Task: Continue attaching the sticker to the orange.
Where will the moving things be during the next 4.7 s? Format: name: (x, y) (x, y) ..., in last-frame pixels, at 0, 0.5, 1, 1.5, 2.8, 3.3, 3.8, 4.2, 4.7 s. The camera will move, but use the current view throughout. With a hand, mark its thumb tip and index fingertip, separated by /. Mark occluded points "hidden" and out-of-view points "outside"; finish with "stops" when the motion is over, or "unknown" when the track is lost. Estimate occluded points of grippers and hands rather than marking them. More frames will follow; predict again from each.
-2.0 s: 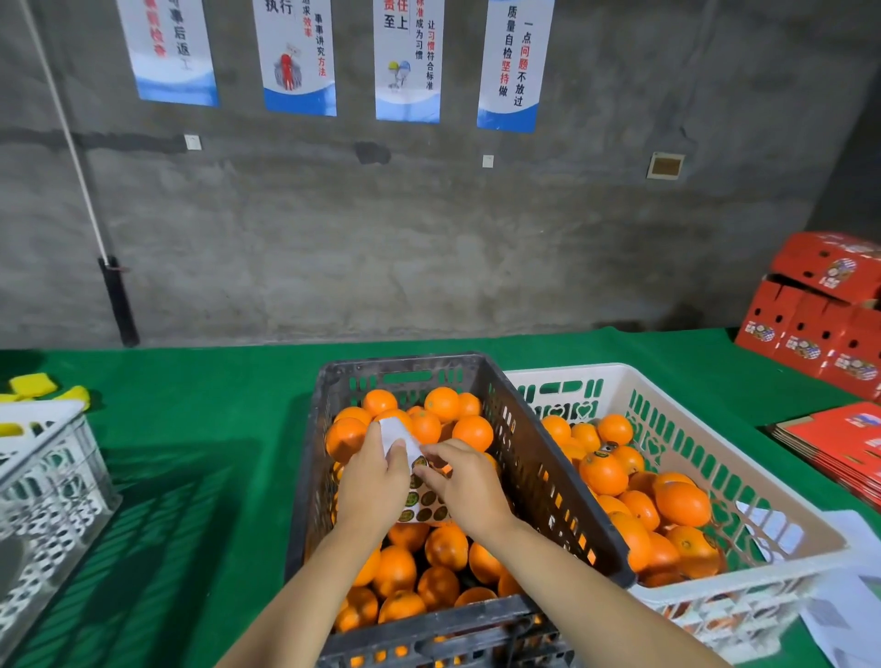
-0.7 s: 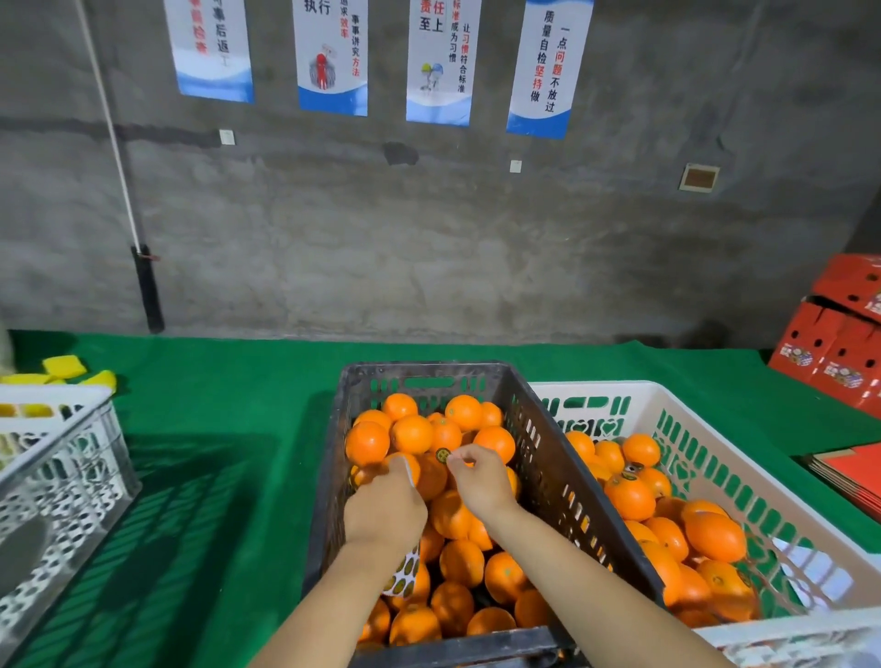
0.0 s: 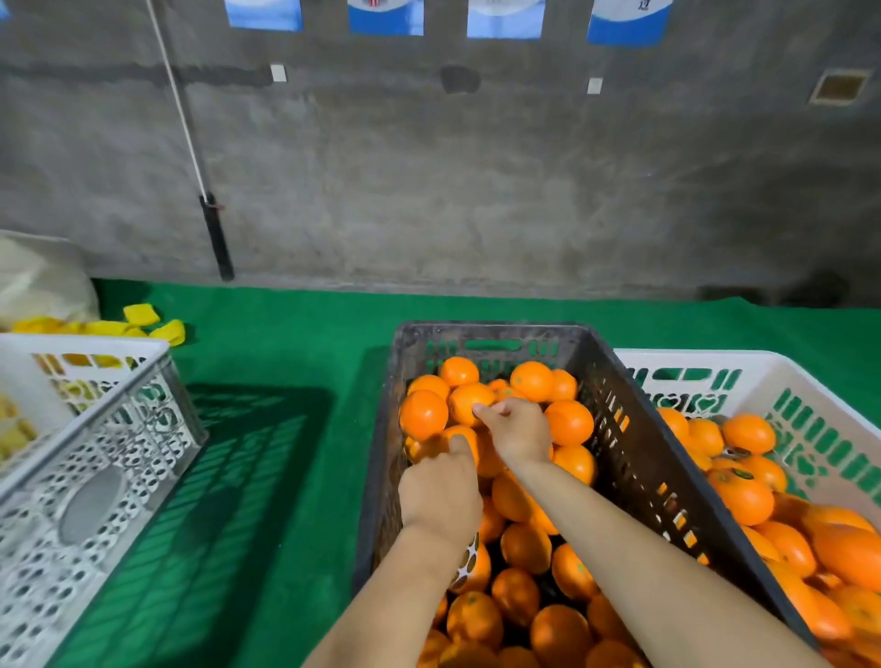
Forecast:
white sticker sheet: (465, 554) (467, 557) (470, 556) (480, 528) (501, 453) (532, 431) (524, 467) (528, 472) (532, 516)
orange: (471, 404) (471, 404) (469, 401) (508, 392) (834, 561) stops
round shiny sticker: (479, 409) (480, 408) (474, 407) (501, 399) (817, 559) stops
left hand: (456, 469)/(454, 442) (456, 470)/(457, 445) (457, 472)/(461, 451) (461, 465)/(467, 439) (464, 416)/(459, 404) (480, 441)/(477, 417) (514, 480)/(517, 451) (518, 497)/(517, 475) (515, 468)/(512, 470)
right hand: (478, 404)/(494, 433) (478, 401)/(492, 403) (463, 413)/(476, 370) (487, 396)/(514, 374) (549, 402)/(530, 418) (563, 417)/(551, 416) (542, 441)/(521, 437) (538, 451)/(518, 447) (540, 455)/(554, 464)

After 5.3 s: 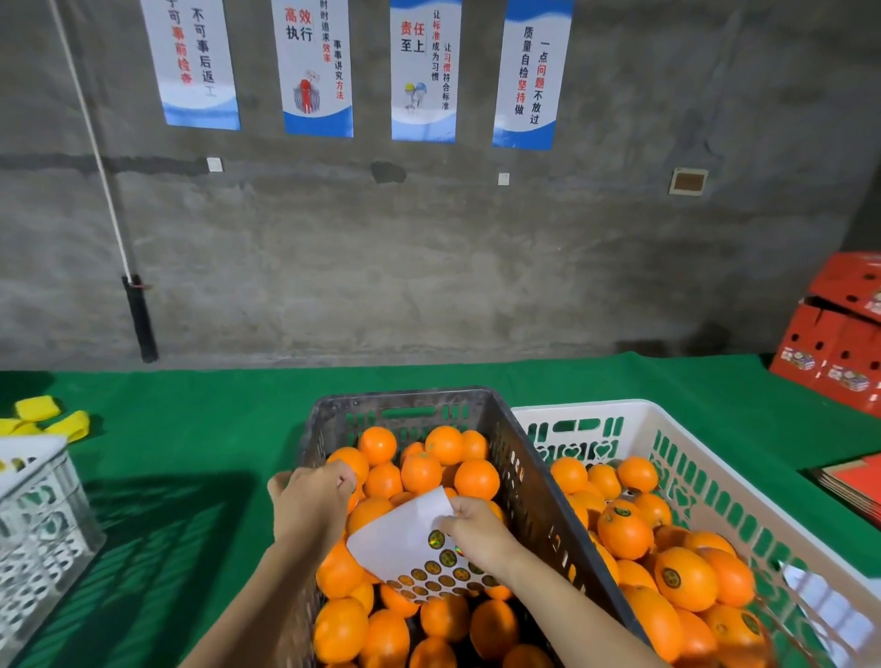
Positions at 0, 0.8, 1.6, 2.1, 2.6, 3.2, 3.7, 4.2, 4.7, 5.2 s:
white sticker sheet: (417, 548) (416, 552) (419, 573) (404, 554) (389, 618) (403, 607) (400, 564) (394, 553) (410, 546) (403, 535)
orange: hidden hidden hidden (389, 479) (403, 515) (544, 447) (577, 493) stops
round shiny sticker: hidden hidden hidden (372, 468) (403, 513) hidden hidden hidden hidden hidden
left hand: (331, 475)/(342, 485) (335, 487)/(347, 493) (363, 523)/(336, 476) (359, 449)/(366, 463) (381, 485)/(386, 496) (419, 512)/(378, 553) (385, 476)/(377, 518) (376, 474)/(380, 508) (406, 498)/(407, 495) (418, 487)/(417, 512)
right hand: (438, 520)/(442, 528) (432, 524)/(448, 531) (429, 523)/(456, 523) (424, 513)/(424, 480) (379, 541)/(399, 475) (575, 447)/(511, 443) (582, 451)/(526, 441) (404, 516)/(412, 497) (414, 511)/(418, 495) (415, 509)/(425, 506)

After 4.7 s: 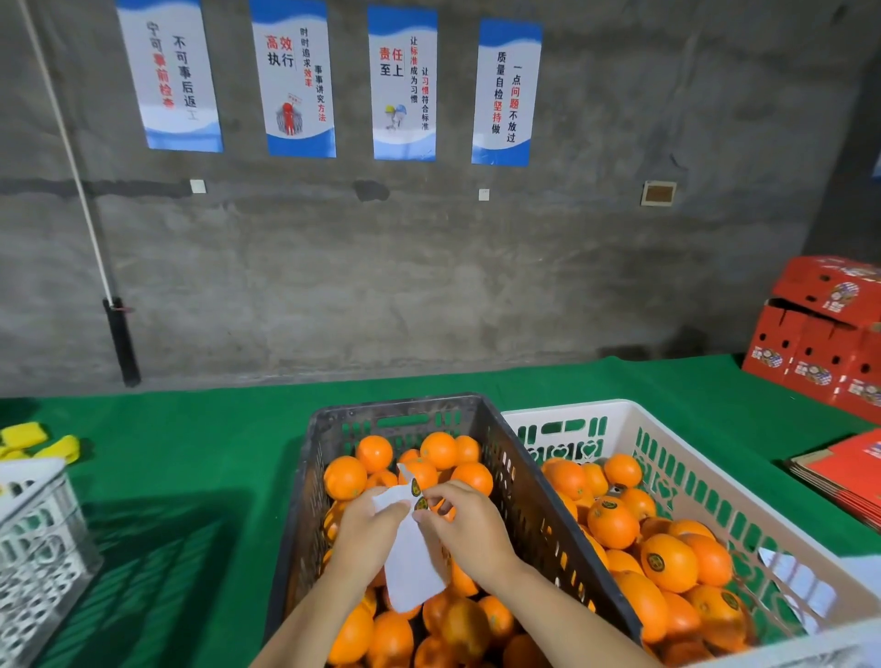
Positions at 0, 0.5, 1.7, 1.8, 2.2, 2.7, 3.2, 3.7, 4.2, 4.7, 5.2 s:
white sticker sheet: (412, 544) (405, 533) (418, 546) (421, 547) (416, 547) (414, 533) (411, 528) (389, 527) (392, 537) (385, 536) (406, 486)
round shiny sticker: hidden hidden hidden hidden hidden hidden (436, 483) hidden hidden hidden (449, 629)
left hand: (406, 498)/(406, 496) (418, 486)/(418, 510) (407, 498)/(410, 481) (408, 503)/(415, 486) (403, 499)/(411, 485) (410, 506)/(427, 505) (383, 508)/(391, 489) (366, 501)/(365, 475) (373, 504)/(375, 483) (373, 504)/(374, 480) (393, 514)/(398, 489)
right hand: (415, 510)/(418, 495) (415, 508)/(425, 505) (412, 506)/(417, 490) (415, 506)/(417, 493) (425, 505)/(429, 520) (419, 501)/(411, 499) (443, 481)/(434, 498) (450, 578)/(461, 576) (449, 612)/(453, 601) (444, 613)/(453, 601) (445, 653)/(449, 602)

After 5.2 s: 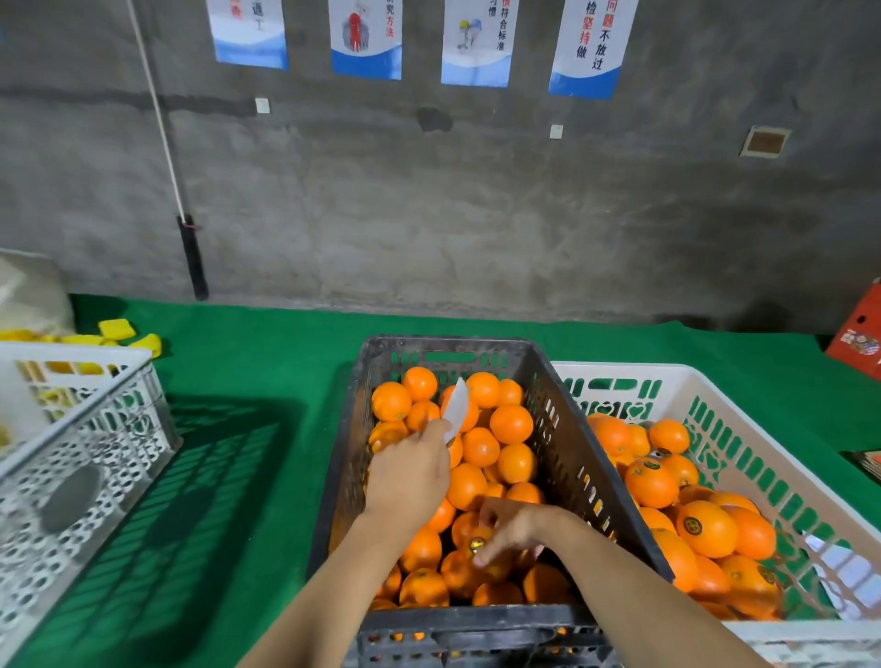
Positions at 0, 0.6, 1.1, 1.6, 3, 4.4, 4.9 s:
white sticker sheet: (453, 413) (424, 488) (511, 482) (498, 489) (485, 523) (421, 506) (423, 507)
orange: (486, 554) (512, 481) (663, 470) hidden (671, 505) stops
round shiny sticker: (478, 545) (501, 478) (655, 472) hidden (668, 500) stops
left hand: (438, 436)/(444, 415) (416, 450)/(420, 431) (490, 443)/(489, 454) (479, 445)/(481, 443) (459, 461)/(444, 493) (404, 467)/(410, 460) (407, 464)/(409, 463)
right hand: (472, 564)/(479, 523) (483, 479)/(509, 454) (656, 457)/(643, 442) (661, 436)/(640, 435) (485, 472)/(483, 488) (522, 520)/(509, 508) (523, 522)/(513, 516)

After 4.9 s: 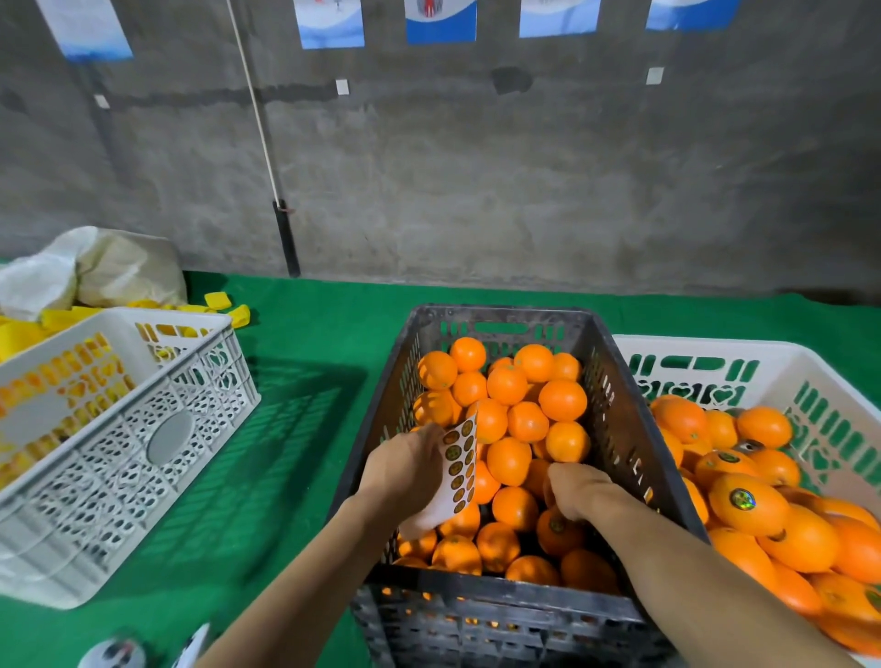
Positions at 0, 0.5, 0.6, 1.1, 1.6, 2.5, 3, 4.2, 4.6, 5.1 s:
white sticker sheet: (452, 475) (452, 472) (448, 473) (453, 452) (455, 453) (464, 446) (458, 471) (456, 495) (461, 492) (456, 497)
orange: hidden (557, 530) (556, 531) (525, 505) (619, 370) (680, 418) (707, 449) stops
round shiny sticker: hidden hidden hidden hidden hidden hidden hidden hidden (496, 405) (484, 420)
left hand: (436, 431)/(441, 431) (436, 431)/(439, 431) (436, 430)/(438, 432) (433, 415)/(439, 412) (428, 419)/(429, 419) (423, 418)/(431, 433) (436, 423)/(434, 441) (437, 426)/(423, 462) (432, 427)/(417, 458) (441, 434)/(424, 455)
right hand: (566, 503)/(556, 496) (560, 521)/(552, 508) (554, 530)/(534, 496) (531, 519)/(533, 488) (623, 345)/(627, 327) (672, 404)/(694, 406) (441, 419)/(441, 400) (461, 444)/(447, 431) (507, 404)/(501, 418) (495, 414)/(492, 430)

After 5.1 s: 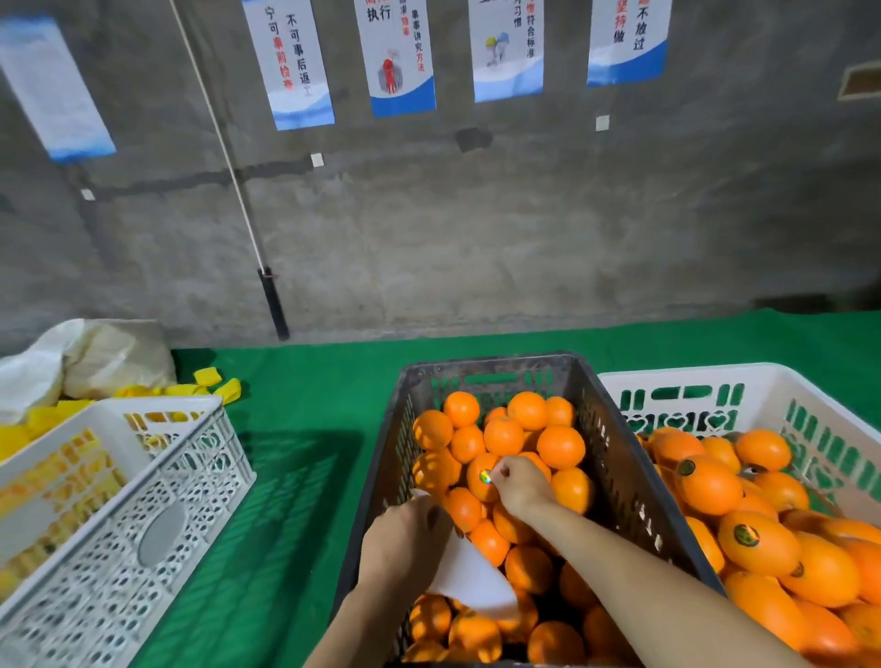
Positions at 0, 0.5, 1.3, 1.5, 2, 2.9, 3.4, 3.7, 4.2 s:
white sticker sheet: (465, 567) (465, 560) (469, 549) (466, 540) (468, 528) (466, 548) (475, 534) (477, 550) (476, 555)
orange: (486, 477) (486, 477) (488, 472) (485, 456) (691, 391) (663, 442) stops
round shiny sticker: (486, 477) (485, 473) (483, 479) (478, 460) (679, 400) hidden hidden hidden hidden
left hand: (443, 500)/(429, 525) (443, 499)/(430, 527) (440, 487)/(433, 510) (435, 480)/(429, 501) (424, 485)/(418, 501) (427, 488)/(424, 510) (440, 483)/(440, 499) (435, 493)/(438, 497) (456, 504)/(459, 521)
right hand: (496, 468)/(495, 486) (486, 471)/(508, 474) (473, 483)/(496, 474) (468, 463)/(500, 464) (666, 398)/(711, 360) (660, 433)/(670, 407) (586, 402)/(588, 385) (467, 482)/(478, 497) (474, 502)/(464, 485)

